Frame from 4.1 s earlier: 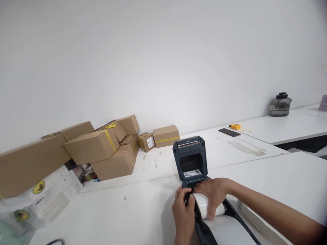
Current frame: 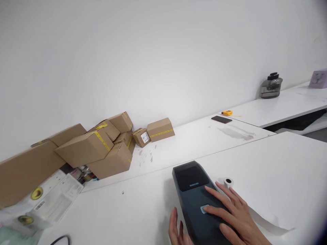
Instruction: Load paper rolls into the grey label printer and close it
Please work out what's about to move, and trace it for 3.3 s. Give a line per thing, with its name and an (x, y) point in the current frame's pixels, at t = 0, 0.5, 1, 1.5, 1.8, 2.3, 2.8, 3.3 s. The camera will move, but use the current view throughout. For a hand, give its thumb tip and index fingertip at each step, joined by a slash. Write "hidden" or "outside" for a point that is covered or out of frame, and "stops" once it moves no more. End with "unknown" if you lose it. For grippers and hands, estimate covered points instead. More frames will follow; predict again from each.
grey label printer: (200, 203) (200, 203) (204, 201) (194, 192) stops
large white paper roll: (194, 191) (194, 191) (194, 191) (194, 191) (194, 191) (194, 190) (195, 191) (225, 162)
right hand: (220, 225)/(206, 208) (241, 218)/(228, 192) (232, 207)/(217, 180) (184, 132)/(183, 126) (186, 130)/(186, 123) (197, 194)/(184, 181) (203, 203)/(186, 185) (233, 169)/(205, 150)

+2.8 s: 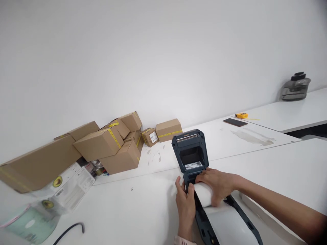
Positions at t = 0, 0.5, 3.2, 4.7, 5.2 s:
grey label printer: (206, 194) (206, 194) (206, 194) (206, 194) (215, 203)
large white paper roll: (207, 194) (244, 165) (219, 164) stops
small white paper roll: (245, 191) (245, 191) (209, 193) (213, 203) hidden
left hand: (190, 183)/(181, 177) (190, 182)/(181, 177) (199, 203)/(199, 187) unknown
right hand: (217, 207)/(197, 187) (253, 173)/(220, 152) (200, 192)/(199, 187) (195, 125)/(188, 123) (239, 205)/(221, 195)

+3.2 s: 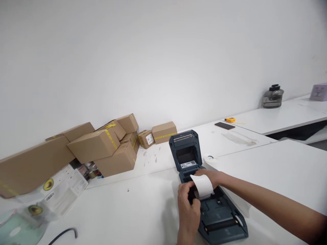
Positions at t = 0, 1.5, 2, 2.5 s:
grey label printer: (203, 192) (203, 192) (208, 196) (208, 204)
small white paper roll: (202, 187) (206, 194) hidden hidden
right hand: (194, 188)/(193, 184) (190, 125)/(184, 124) (227, 193)/(213, 185) (234, 217)/(220, 198)

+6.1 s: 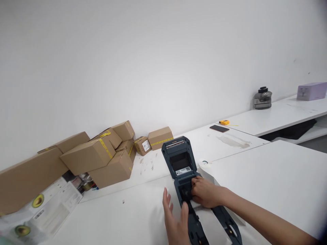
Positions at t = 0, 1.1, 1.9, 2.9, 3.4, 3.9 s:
large white paper roll: (205, 167) (205, 167) (205, 167) (196, 182) (194, 197) (193, 196)
small white paper roll: (197, 201) hidden (227, 177) stops
left hand: (182, 200)/(167, 190) (180, 185)/(170, 178) (180, 185)/(170, 178) (179, 186)/(170, 177) (178, 188)/(169, 177) (179, 188)/(182, 184)

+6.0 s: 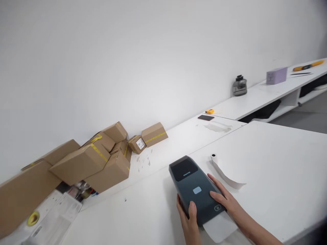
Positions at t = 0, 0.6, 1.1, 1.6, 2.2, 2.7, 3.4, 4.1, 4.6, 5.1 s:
grey label printer: (195, 190) (194, 189) (195, 189) (196, 189) (196, 189) (195, 187) (189, 180) stops
left hand: (186, 198)/(179, 193) (188, 200)/(180, 194) (186, 201)/(179, 195) (204, 209)/(200, 192) (200, 215)/(185, 195) unknown
right hand: (210, 186)/(207, 174) (212, 188)/(205, 176) (212, 190)/(207, 178) (218, 194)/(208, 179) (220, 194)/(208, 180) (220, 195)/(211, 177) (172, 134)/(174, 125) (187, 182)/(179, 176) (197, 189)/(182, 178) unknown

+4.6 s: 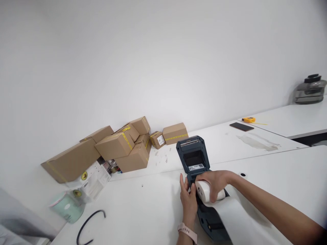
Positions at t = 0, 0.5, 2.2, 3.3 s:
large white paper roll: (209, 192) hidden (222, 171) (222, 171)
small white paper roll: (243, 176) hidden (211, 189) (205, 187)
left hand: (192, 182)/(181, 174) (193, 182)/(183, 175) (192, 183)/(191, 179) (198, 198)/(196, 182)

